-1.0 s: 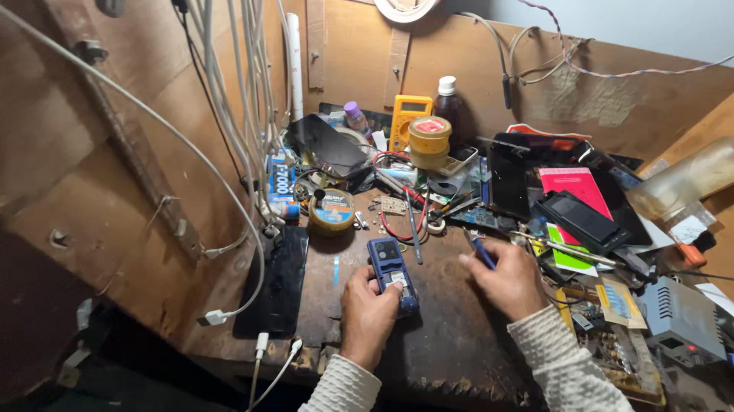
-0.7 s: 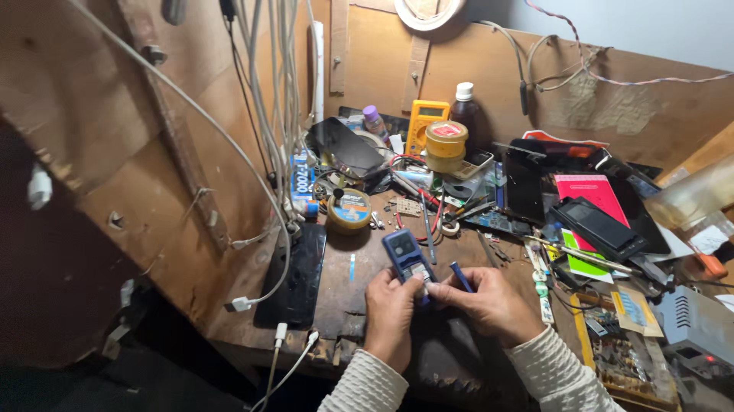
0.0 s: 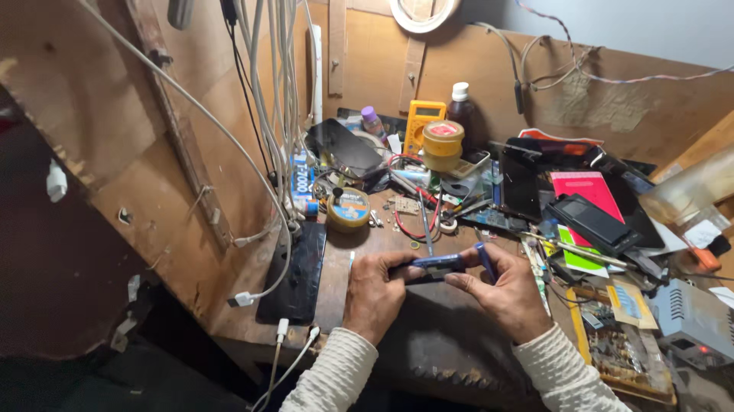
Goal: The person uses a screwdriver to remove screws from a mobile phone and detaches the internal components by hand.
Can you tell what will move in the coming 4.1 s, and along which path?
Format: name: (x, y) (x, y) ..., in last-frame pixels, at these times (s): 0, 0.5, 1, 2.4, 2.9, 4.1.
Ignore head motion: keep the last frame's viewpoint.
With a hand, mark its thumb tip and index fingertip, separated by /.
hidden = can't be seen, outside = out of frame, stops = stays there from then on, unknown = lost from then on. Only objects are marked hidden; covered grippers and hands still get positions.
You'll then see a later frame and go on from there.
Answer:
blue keypad phone: (434, 265) (432, 267) (428, 278) stops
blue screwdriver: (486, 263) (490, 254) (486, 258) (459, 222) (453, 225) (447, 218)
left hand: (416, 269)/(419, 257) (417, 264)/(416, 260) (429, 268)/(433, 254) (432, 252)/(429, 243) stops
right hand: (452, 278)/(461, 266) (455, 266)/(458, 258) (452, 272)/(454, 268) (456, 219)/(469, 197) (447, 223)/(459, 206) (442, 221)/(451, 209)

